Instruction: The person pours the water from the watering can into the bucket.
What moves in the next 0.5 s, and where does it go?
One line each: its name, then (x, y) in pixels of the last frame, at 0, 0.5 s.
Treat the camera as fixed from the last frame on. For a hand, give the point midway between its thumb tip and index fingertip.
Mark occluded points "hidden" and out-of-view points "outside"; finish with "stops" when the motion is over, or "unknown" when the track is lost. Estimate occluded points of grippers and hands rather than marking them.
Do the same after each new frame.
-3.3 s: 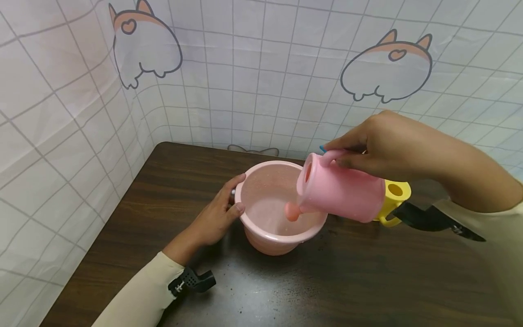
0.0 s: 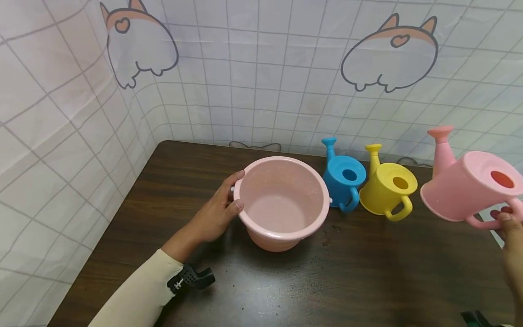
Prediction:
pink watering can: (469, 187) (453, 193)
right hand: (488, 202) (474, 205)

